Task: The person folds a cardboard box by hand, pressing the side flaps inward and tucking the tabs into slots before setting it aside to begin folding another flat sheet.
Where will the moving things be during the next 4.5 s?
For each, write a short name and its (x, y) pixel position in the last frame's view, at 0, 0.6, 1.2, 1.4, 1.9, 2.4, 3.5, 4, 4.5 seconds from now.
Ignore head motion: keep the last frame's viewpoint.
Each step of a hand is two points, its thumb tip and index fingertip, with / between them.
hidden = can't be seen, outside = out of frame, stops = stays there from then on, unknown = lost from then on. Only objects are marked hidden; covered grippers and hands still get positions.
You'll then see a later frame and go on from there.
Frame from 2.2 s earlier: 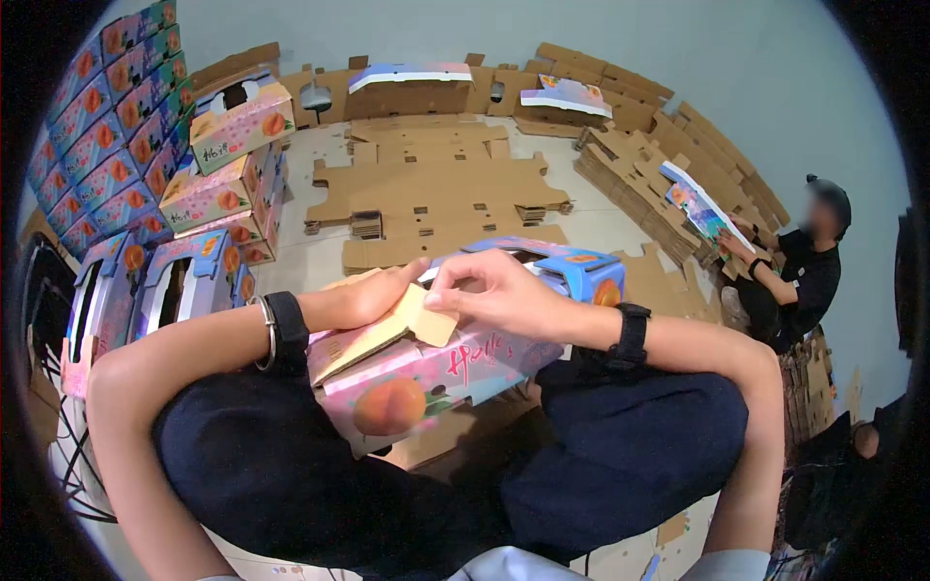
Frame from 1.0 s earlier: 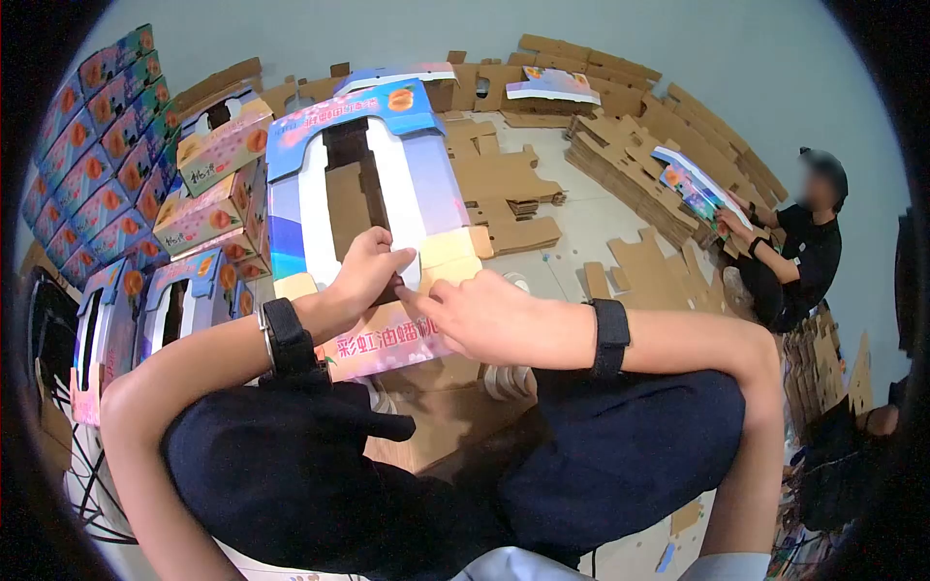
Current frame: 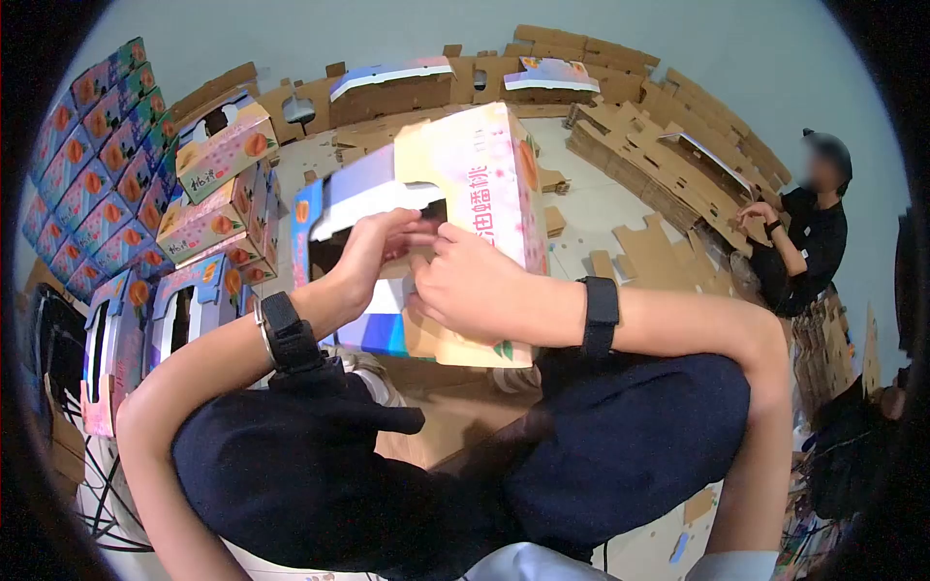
colorful peach-print cardboard box: (421, 240) (429, 269) (430, 297) (434, 285) (420, 286) (421, 288) (412, 284) stops
left hand: (411, 212)/(428, 224) (455, 289)/(454, 298) (433, 321)/(424, 314) (438, 313)/(431, 307) (453, 311)/(432, 308) (449, 308)/(427, 312) (436, 308)/(431, 302) (437, 305)/(431, 303) (433, 306)/(438, 299)
right hand: (421, 300)/(440, 273) (480, 291)/(472, 274) (432, 386)/(420, 358) (438, 376)/(424, 349) (448, 386)/(441, 358) (439, 382)/(442, 357) (450, 376)/(453, 357) (450, 377)/(458, 355) (448, 374)/(455, 337)

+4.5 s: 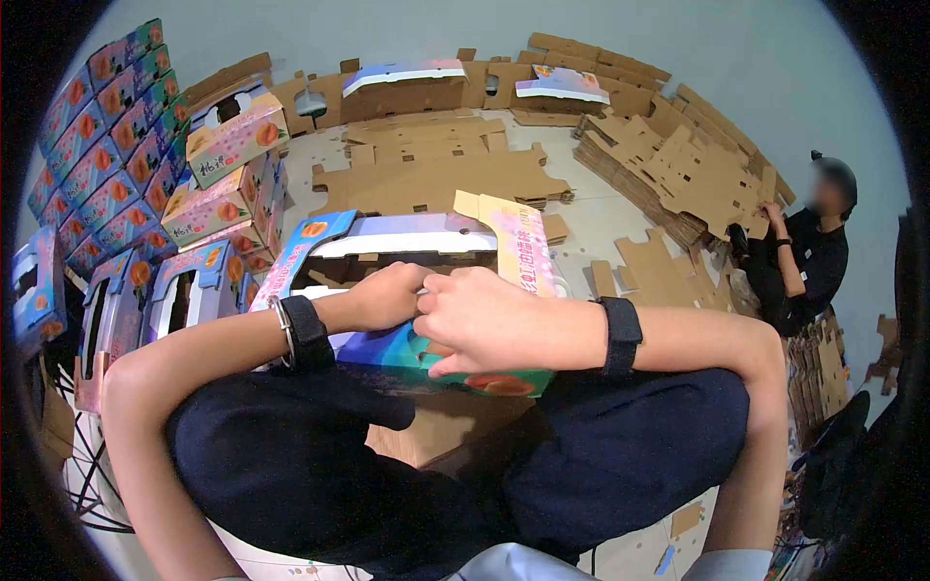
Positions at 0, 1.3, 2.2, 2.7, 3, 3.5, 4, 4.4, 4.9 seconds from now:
colorful peach-print cardboard box: (410, 280) (405, 277) (430, 282) (433, 247) (448, 247) (423, 258) (397, 274) (420, 274) (416, 282)
left hand: (431, 303)/(437, 296) (438, 277)/(437, 288) (393, 269)/(371, 288) (386, 224)/(372, 257) (409, 220)/(397, 255) (395, 228)/(397, 265) (393, 257)/(386, 286) (400, 255)/(399, 284) (405, 259)/(402, 286)
right hand: (442, 369)/(451, 333) (450, 379)/(466, 320) (495, 356)/(488, 281) (466, 313)/(446, 266) (441, 327)/(417, 285) (432, 319)/(418, 285) (416, 318)/(419, 308) (424, 332)/(412, 314) (407, 302)/(418, 312)

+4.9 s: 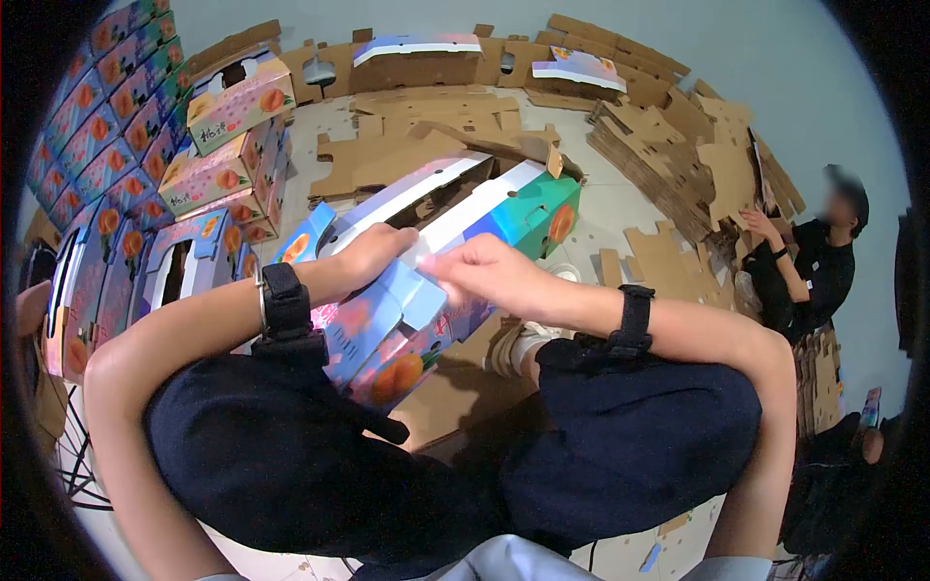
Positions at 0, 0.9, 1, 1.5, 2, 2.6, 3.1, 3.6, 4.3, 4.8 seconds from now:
colorful peach-print cardboard box: (429, 261) (445, 280) (454, 280) (464, 203) (452, 204) (462, 187) (489, 214) (467, 10) (452, 158) (451, 167)
left hand: (417, 236)/(411, 264) (469, 324)/(444, 314) (474, 335)/(449, 320) (453, 255)/(433, 220) (354, 251)/(363, 235) (347, 246)/(349, 248) (281, 190)/(310, 173) (318, 14)/outside (367, 250)/(350, 217) (358, 251)/(342, 224)
right hand: (420, 285)/(431, 296) (505, 368)/(464, 274) (512, 375)/(475, 292) (488, 296)/(480, 211) (539, 257)/(540, 245) (583, 259)/(572, 248) (689, 200)/(675, 184) (665, 42)/(642, 3) (526, 254)/(530, 242) (489, 264)/(488, 257)

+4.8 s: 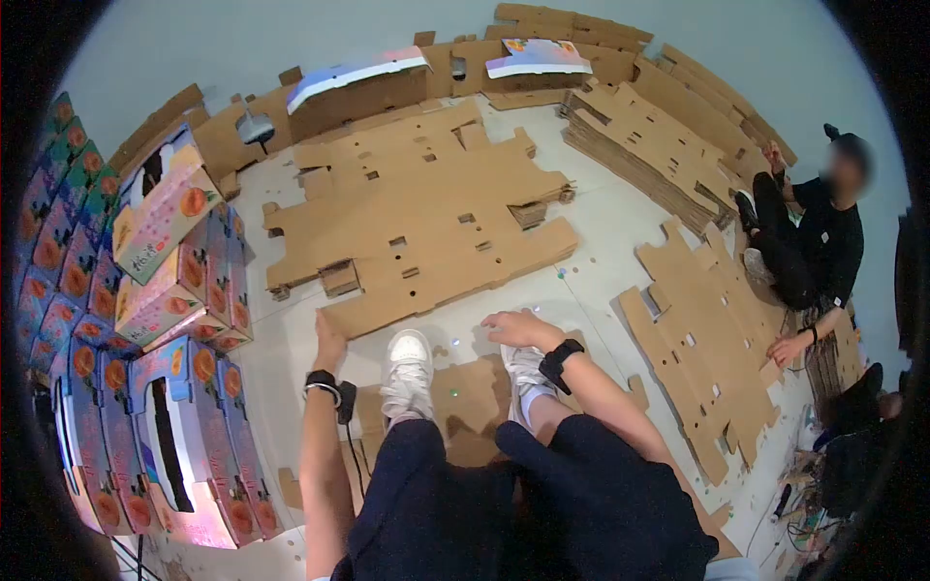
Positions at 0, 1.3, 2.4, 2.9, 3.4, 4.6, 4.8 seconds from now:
colorful peach-print cardboard box: (182, 440) (185, 439) (462, 360) (426, 422) (415, 378) (429, 367) (453, 353)
left hand: (341, 332)/(316, 306) (183, 447)/(190, 470) (474, 440)/(441, 418) (453, 484)/(427, 454) (435, 423)/(383, 423) (449, 439)/(423, 417) (434, 450)/(417, 427)
right hand: (488, 338)/(484, 325) (373, 553)/(416, 530) (467, 517)/(478, 480) (537, 551)/(522, 512) (549, 468)/(541, 451) (556, 454)/(494, 397) (572, 451)/(505, 397)

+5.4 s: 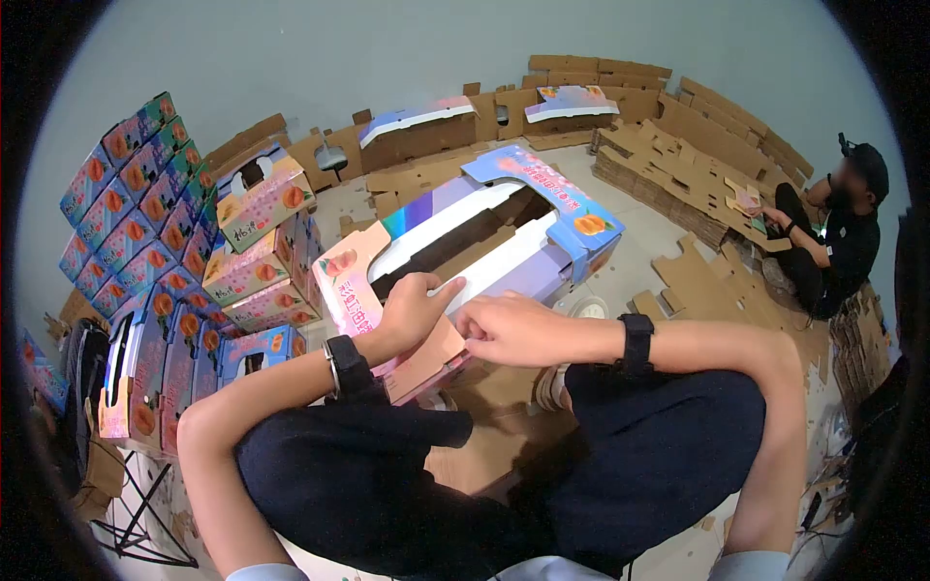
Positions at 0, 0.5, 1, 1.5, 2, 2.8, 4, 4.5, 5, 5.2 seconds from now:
colorful peach-print cardboard box: (465, 264) (475, 268) (488, 271) (500, 293) (503, 290) (450, 223) (452, 249) (462, 287) (433, 285) (443, 285)
left hand: (462, 281)/(438, 300) (465, 294)/(447, 303) (456, 296)/(450, 306) (477, 319)/(469, 324) (481, 313)/(468, 316) (440, 231)/(445, 260) (432, 251)/(441, 246) (471, 322)/(454, 330) (472, 312)/(438, 320) (465, 309)/(436, 317)
right hand: (471, 350)/(475, 337) (464, 362)/(461, 358) (462, 365)/(445, 361) (461, 394)/(453, 393) (437, 454)/(418, 466) (435, 348)/(432, 329) (451, 307)/(451, 278) (478, 309)/(476, 288) (484, 357)/(473, 349) (478, 354)/(465, 347)

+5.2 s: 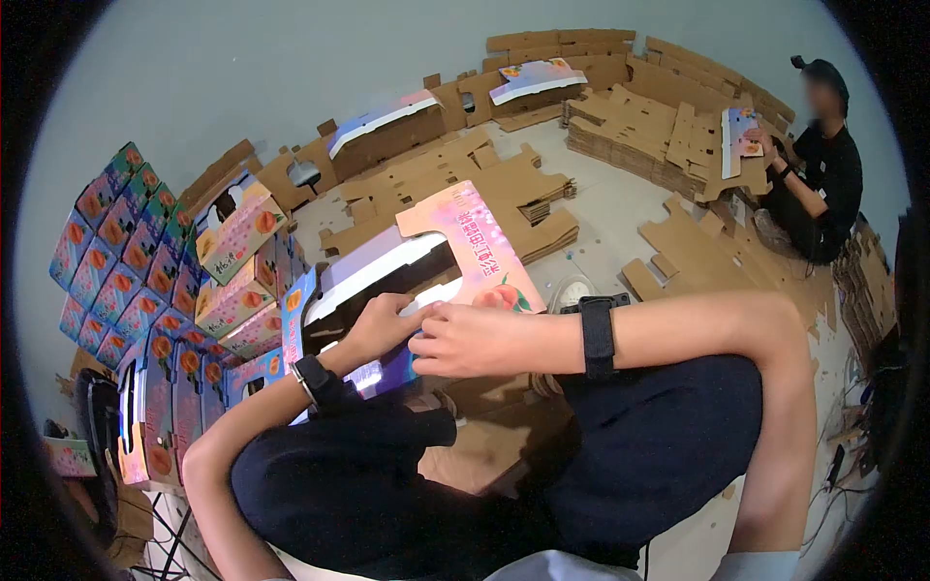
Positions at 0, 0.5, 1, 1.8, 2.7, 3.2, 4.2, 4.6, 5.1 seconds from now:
colorful peach-print cardboard box: (407, 290) (409, 291) (412, 291) (435, 306) (421, 305) (424, 314) (425, 293) (432, 285) (433, 274)
left hand: (434, 311)/(410, 322) (437, 322)/(415, 331) (443, 325)/(421, 332) (451, 349)/(441, 337) (439, 341)/(431, 333) (436, 357)/(433, 345) (433, 320)/(432, 311) (421, 300)/(408, 317) (406, 300)/(389, 325)
right hand: (450, 355)/(434, 351) (446, 363)/(437, 354) (457, 375)/(454, 362) (463, 402)/(465, 380) (467, 387)/(463, 378) (445, 414)/(441, 397) (446, 380)/(426, 297) (475, 366)/(444, 289) (510, 327)/(470, 273)

